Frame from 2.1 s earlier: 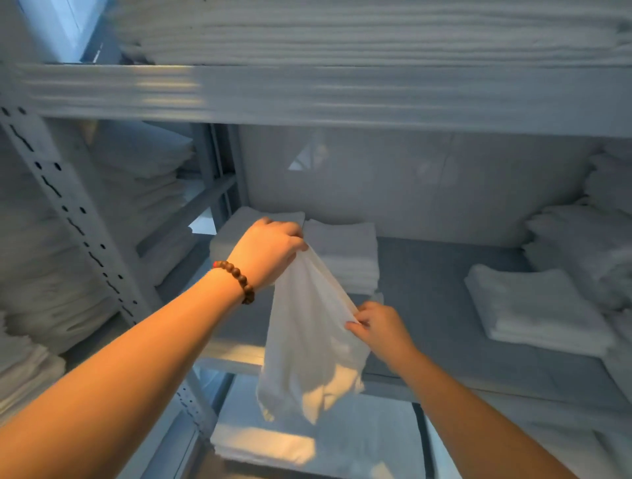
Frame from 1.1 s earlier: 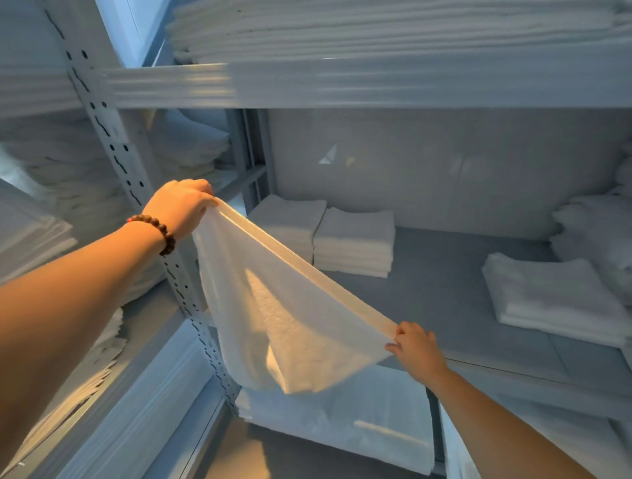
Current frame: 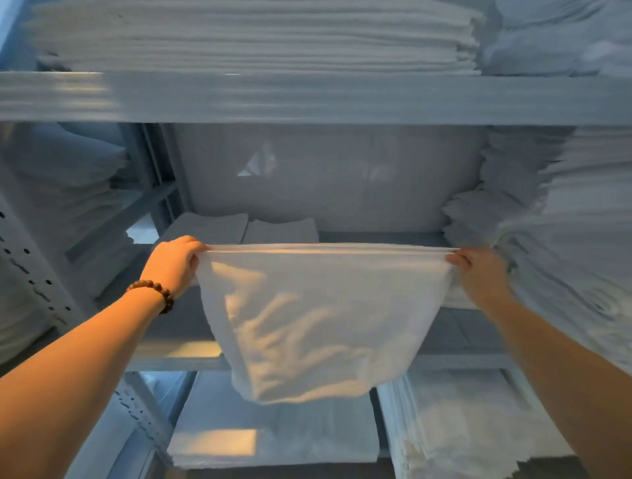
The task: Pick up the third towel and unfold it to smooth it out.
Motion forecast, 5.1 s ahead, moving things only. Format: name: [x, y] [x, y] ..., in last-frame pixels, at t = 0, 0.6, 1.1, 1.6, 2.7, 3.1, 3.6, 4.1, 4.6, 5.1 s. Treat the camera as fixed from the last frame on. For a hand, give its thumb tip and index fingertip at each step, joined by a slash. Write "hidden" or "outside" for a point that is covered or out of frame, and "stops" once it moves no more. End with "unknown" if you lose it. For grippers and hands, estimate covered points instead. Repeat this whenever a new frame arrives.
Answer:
white towel: [321, 316] [334, 321] [325, 330] [330, 344] [339, 433] [346, 432] [324, 434] [312, 399] [298, 379] [331, 367]
left hand: [183, 254]/[201, 248] [207, 257]/[221, 253] [208, 251]/[222, 249] [202, 287]/[214, 284] [266, 314]/[264, 308] [336, 320]/[337, 315] [345, 321]/[342, 314] [299, 294]/[320, 295] [250, 280]/[270, 279] [256, 296]/[264, 294]
right hand: [451, 255]/[454, 256] [471, 260]/[471, 261] [462, 257]/[467, 260] [464, 280]/[464, 278] [422, 312]/[429, 308] [347, 313]/[352, 309] [351, 302]/[340, 317] [364, 361]/[358, 334] [373, 337]/[379, 333] [412, 298]/[416, 293]

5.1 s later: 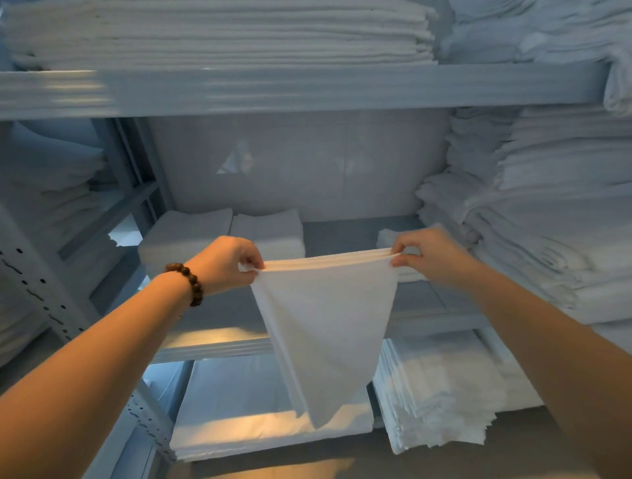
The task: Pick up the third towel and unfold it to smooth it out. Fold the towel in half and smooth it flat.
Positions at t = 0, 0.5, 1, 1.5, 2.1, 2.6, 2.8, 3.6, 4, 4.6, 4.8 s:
white towel: [326, 326] [358, 333] [369, 279] [357, 275] [354, 290] [353, 293] [352, 291] [351, 270] [351, 272] stops
left hand: [254, 271]/[261, 268] [287, 255]/[294, 256] [317, 243]/[340, 232] [311, 224]/[335, 220] [330, 243]/[335, 234] [350, 276]/[342, 261] [345, 266]/[337, 253] [339, 306]/[339, 300] [339, 322]/[344, 309] [323, 313]/[330, 289] [338, 329]/[336, 305]
right hand: [391, 260]/[394, 257] [427, 249]/[436, 244] [408, 240]/[405, 230] [390, 224]/[369, 219] [371, 238]/[358, 234] [352, 273]/[353, 261] [347, 263]/[348, 251] [372, 315]/[370, 293] [407, 317]/[390, 296] [410, 317]/[384, 295] [406, 324]/[386, 299]

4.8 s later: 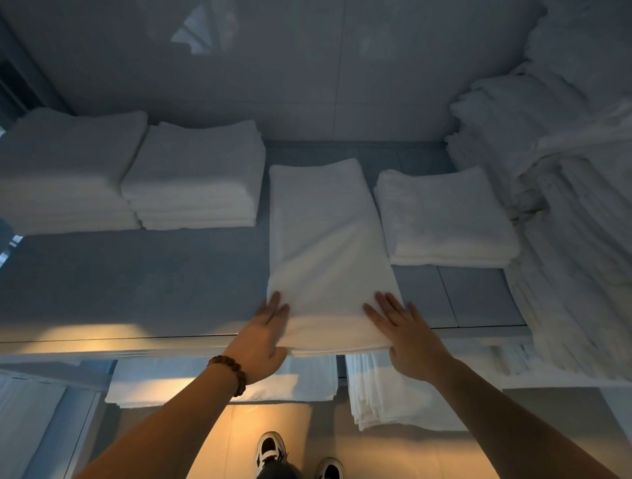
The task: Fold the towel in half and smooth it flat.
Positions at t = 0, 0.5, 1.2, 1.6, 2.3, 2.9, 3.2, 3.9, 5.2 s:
white towel: [326, 255] [324, 254] [326, 272] [324, 263] [321, 251] [326, 249] [326, 248] [323, 263] [323, 261]
left hand: [286, 342]/[289, 302] [292, 260]/[300, 260] [271, 257]/[285, 250] [288, 217]/[293, 211] [299, 200]/[302, 194] [313, 204]/[305, 186] [307, 202]/[301, 185] [315, 237]/[312, 215] [307, 252]/[273, 229]
right hand: [390, 340]/[367, 300] [339, 283]/[349, 251] [331, 302]/[336, 266] [332, 232]/[335, 211] [329, 235]/[336, 220] [320, 204]/[322, 188] [326, 199]/[331, 184] [321, 237]/[321, 217] [286, 226]/[272, 215]

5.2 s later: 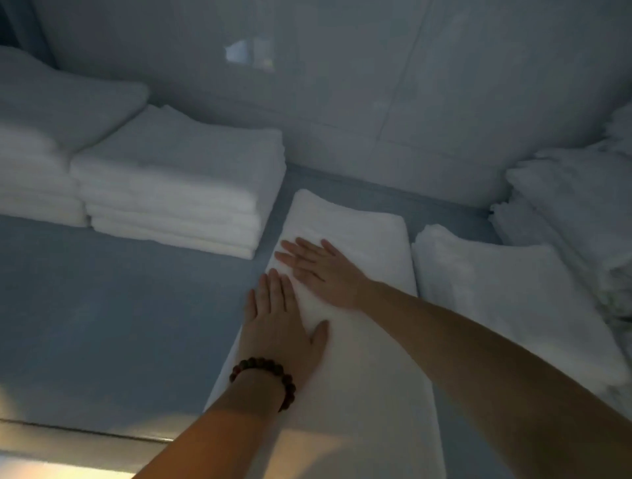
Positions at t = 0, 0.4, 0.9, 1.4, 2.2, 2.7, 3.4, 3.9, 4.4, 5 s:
white towel: [341, 331] [340, 321] [337, 349] [332, 324] [342, 320] [345, 347] outside hidden outside [344, 403]
left hand: [322, 314]/[279, 269] [332, 320]/[303, 272] [327, 333]/[309, 284] [329, 349]/[319, 301] outside/[310, 390] outside/[302, 425] outside unknown
right hand: [296, 268]/[280, 249] [325, 234]/[330, 214] [330, 310]/[339, 278] [335, 334]/[342, 298] outside/[365, 399] outside/[384, 445] outside unknown

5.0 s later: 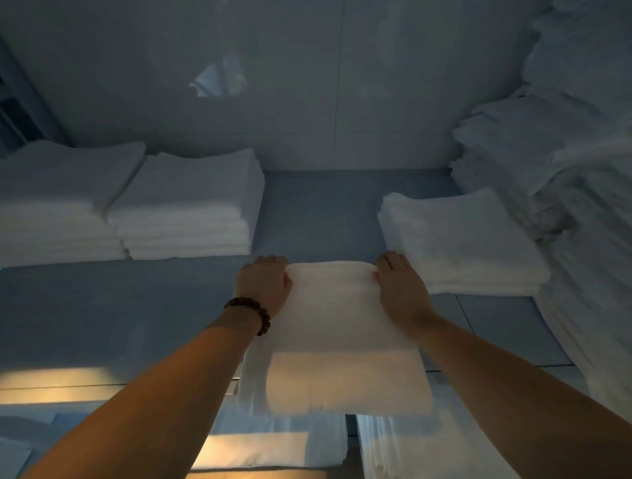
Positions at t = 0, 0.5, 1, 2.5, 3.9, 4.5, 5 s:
white towel: [334, 338] [331, 339] [325, 315] [320, 316] [444, 171] [462, 232] [436, 249]
small stack of folded white towels: [462, 242] [462, 242] [462, 242] [462, 242] [462, 242] [462, 242] [459, 306]
left hand: [283, 268]/[281, 262] [320, 306]/[318, 277] [310, 293]/[309, 263] [284, 315]/[291, 308] [395, 160]/[409, 153] [462, 242]/[434, 227] [432, 266]/[407, 248]
right hand: [384, 273]/[380, 268] [334, 305]/[337, 278] [336, 288]/[341, 260] [368, 313]/[369, 289] [504, 171]/[488, 155] [496, 234]/[495, 220] [472, 250]/[471, 231]

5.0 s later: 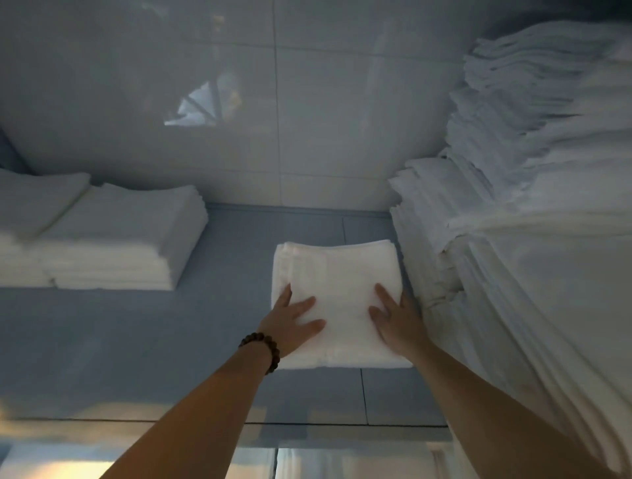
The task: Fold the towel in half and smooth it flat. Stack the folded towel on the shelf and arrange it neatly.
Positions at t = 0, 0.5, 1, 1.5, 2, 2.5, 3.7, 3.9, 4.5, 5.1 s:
white towel: [339, 301] [246, 330] [141, 343] [133, 339] [147, 340] [140, 342] [147, 337] [151, 336] [115, 312] [16, 175]
small stack of folded white towels: [341, 362] [226, 405] [91, 430] [106, 427] [106, 427] [106, 427] [93, 421] [97, 421] [67, 423] [67, 423]
left hand: [324, 320]/[314, 297] [220, 352]/[220, 324] [98, 370]/[118, 337] [128, 340]/[145, 306] [114, 353]/[131, 316] [61, 425]/[95, 371] [62, 294]/[93, 294] [105, 325]/[94, 275] [57, 297]/[58, 251] outside
right hand: [372, 304]/[378, 285] [281, 332]/[293, 304] [178, 356]/[201, 324] [130, 342]/[146, 305] [184, 342]/[205, 311] [190, 342]/[232, 304] [206, 329]/[240, 307] [210, 328]/[236, 296] [176, 294]/[181, 262] [71, 158]/[73, 129]

